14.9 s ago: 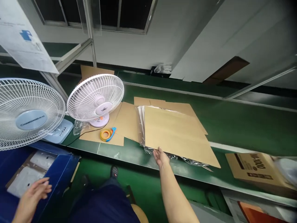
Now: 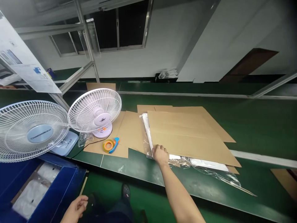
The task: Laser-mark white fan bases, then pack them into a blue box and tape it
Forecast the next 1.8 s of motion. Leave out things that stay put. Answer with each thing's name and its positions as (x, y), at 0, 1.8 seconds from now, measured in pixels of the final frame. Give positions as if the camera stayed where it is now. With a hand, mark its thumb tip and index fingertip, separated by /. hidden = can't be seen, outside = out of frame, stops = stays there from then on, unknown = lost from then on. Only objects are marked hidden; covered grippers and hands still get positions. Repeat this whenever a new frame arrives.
brown cardboard sheet: (188, 135) outside
left hand: (88, 201)/(88, 201) outside
right hand: (154, 149)/(156, 147) outside/(26, 167)

